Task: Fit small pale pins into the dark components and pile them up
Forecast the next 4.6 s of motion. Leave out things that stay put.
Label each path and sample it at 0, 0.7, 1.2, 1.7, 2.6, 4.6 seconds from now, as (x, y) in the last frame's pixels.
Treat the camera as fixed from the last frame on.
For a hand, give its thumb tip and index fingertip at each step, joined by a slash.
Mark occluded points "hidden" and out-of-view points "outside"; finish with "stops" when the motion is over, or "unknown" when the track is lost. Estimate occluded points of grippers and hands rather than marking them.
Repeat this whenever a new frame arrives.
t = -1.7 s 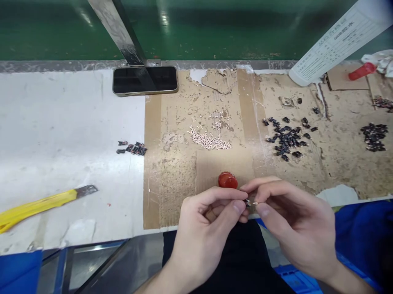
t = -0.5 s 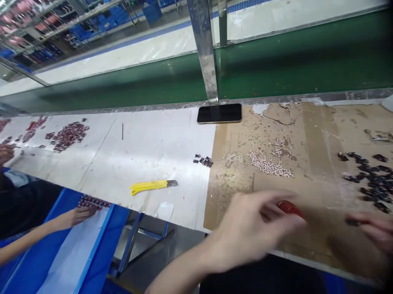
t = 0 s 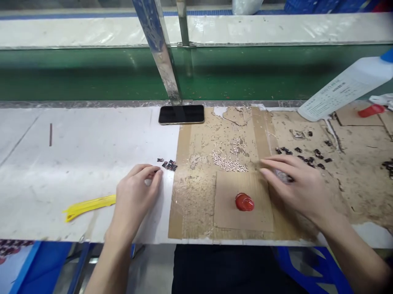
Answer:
small dark component: hidden hidden hidden (232, 241) hidden (292, 163)
small pale pin: hidden (247, 161) (251, 185) (256, 216) (253, 209) hidden
left hand: (159, 171)/(162, 173) (183, 187)/(186, 178) (244, 200)/(255, 199) (250, 216)/(258, 220) (222, 212)/(230, 206) (160, 162)/(167, 161)
right hand: (263, 172)/(260, 164) (246, 163)/(249, 159) (252, 196)/(257, 190) (254, 216)/(255, 219) (257, 210)/(255, 210) (282, 168)/(277, 161)

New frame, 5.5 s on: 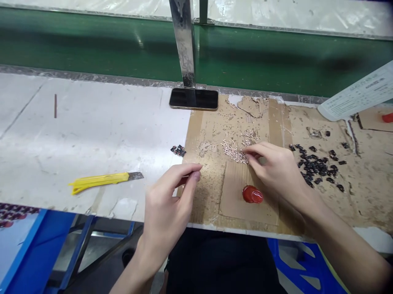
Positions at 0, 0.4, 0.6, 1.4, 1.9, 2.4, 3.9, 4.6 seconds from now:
small dark component: (186, 176) hidden hidden hidden (240, 200) (261, 213) (294, 161) hidden
small pale pin: hidden (273, 184) (271, 189) (267, 203) (264, 203) (267, 214) hidden hidden
left hand: (195, 175)/(202, 169) (263, 192)/(272, 190) (264, 195)/(273, 198) (241, 208)/(247, 202) (234, 203)/(242, 200) (257, 211)/(264, 207) (173, 150)/(182, 150) (179, 159)/(183, 152)
right hand: (249, 154)/(243, 154) (271, 183)/(277, 172) (268, 194)/(278, 186) (269, 204)/(269, 205) (266, 204)/(266, 204) (266, 214)/(269, 217) (296, 164)/(295, 157) (246, 154)/(239, 156)

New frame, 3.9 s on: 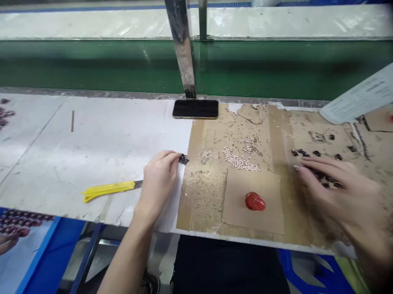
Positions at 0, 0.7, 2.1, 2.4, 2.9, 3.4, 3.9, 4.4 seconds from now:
small dark component: hidden (185, 165) hidden hidden hidden hidden (231, 205) (249, 212)
small pale pin: hidden hidden (265, 158) hidden hidden hidden (265, 209) (277, 219)
left hand: (177, 159)/(185, 157) (182, 167)/(186, 160) (251, 184)/(259, 179) (269, 193)/(276, 191) (262, 208)/(271, 209) (264, 234)/(272, 232) (233, 210)/(239, 198) (244, 211)/(252, 208)
right hand: (299, 170)/(297, 163) (248, 160)/(241, 163) (263, 159)/(273, 149) (274, 183)/(279, 174) (272, 208)/(271, 209) (272, 226)/(272, 232) (269, 212)/(267, 211) (277, 217)/(277, 220)

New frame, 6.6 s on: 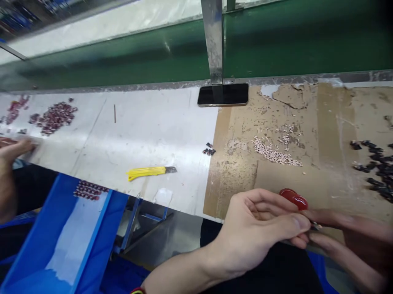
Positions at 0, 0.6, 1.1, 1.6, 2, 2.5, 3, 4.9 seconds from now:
small dark component: (314, 225) (380, 175) hidden hidden hidden hidden hidden hidden
small dark component: hidden hidden (212, 147) (253, 175) (340, 235) hidden hidden (312, 219)
small pale pin: hidden hidden hidden (356, 212) (342, 216) (325, 220) (327, 219) (318, 221)
left hand: (348, 249)/(305, 219) (215, 147)/(219, 147) (214, 143)/(216, 145) (361, 222)/(341, 213) (381, 243)/(348, 232) (322, 220)/(330, 224) (283, 208)/(292, 213) (308, 215)/(288, 217)

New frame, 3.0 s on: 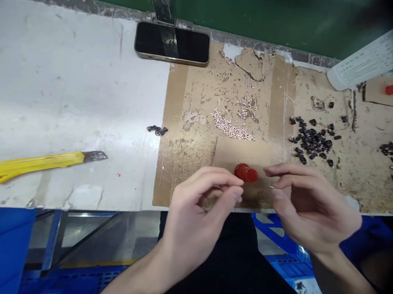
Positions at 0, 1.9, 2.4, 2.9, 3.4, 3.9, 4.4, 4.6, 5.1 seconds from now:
small pale pin: (272, 187) (271, 195) hidden hidden hidden hidden hidden hidden hidden
small pale pin: hidden hidden hidden hidden hidden (262, 119) (265, 146) (266, 159) (271, 200)
left hand: (238, 186)/(246, 190) (262, 192)/(243, 198) (294, 205)/(246, 191) (150, 129)/(164, 126) (140, 136)/(143, 137) (206, 147)/(212, 141) (282, 175)/(288, 170) (279, 177)/(284, 177) (296, 216)/(273, 207)
right hand: (268, 187)/(272, 189) (263, 202)/(278, 195) unknown

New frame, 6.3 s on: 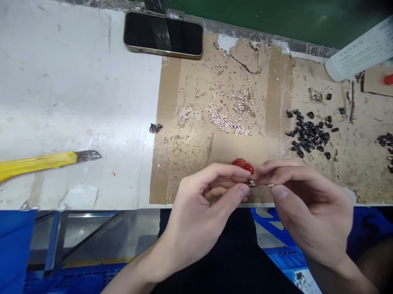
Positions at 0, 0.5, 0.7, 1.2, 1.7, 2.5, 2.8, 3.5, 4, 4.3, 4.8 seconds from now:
small dark component: (251, 184) (254, 189) (255, 189) (263, 187) hidden hidden hidden hidden hidden hidden hidden
small pale pin: (270, 185) (259, 189) (259, 190) (265, 189) hidden hidden hidden hidden hidden hidden hidden
left hand: (250, 186)/(254, 180) (254, 191)/(257, 186) (255, 192)/(256, 188) (296, 209)/(260, 187) (153, 131)/(166, 120) (137, 139)/(145, 125) (142, 140)/(148, 136) (275, 167)/(290, 164) (266, 175)/(281, 180) (264, 197)/(281, 196) (216, 183)/(232, 169)
right hand: (268, 184)/(270, 187) (258, 189)/(260, 190) (256, 191)/(259, 193) (262, 190)/(261, 188) unknown

